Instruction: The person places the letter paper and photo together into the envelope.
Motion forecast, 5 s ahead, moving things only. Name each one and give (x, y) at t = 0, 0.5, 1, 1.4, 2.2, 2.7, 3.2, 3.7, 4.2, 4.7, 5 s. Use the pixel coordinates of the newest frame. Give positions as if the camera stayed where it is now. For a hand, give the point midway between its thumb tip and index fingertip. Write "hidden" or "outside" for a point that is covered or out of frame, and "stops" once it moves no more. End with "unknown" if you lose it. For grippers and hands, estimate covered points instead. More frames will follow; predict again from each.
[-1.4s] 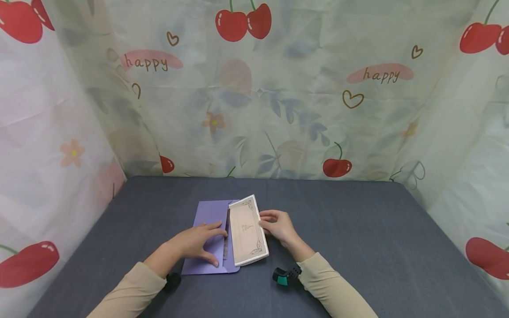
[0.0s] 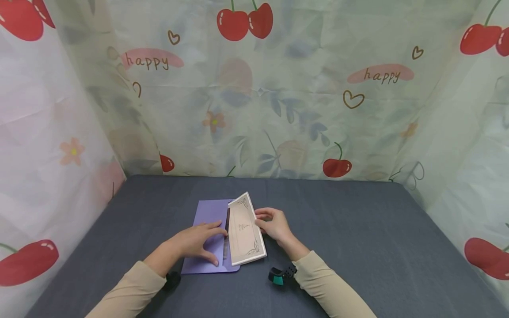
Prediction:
folded cream letter paper with photo: (245, 230) (243, 230) (240, 231) (237, 232) (235, 232) stops
right hand: (255, 214) (254, 217) (253, 220) (250, 220) (246, 221) (244, 223) (243, 221) (240, 222) (239, 222) stops

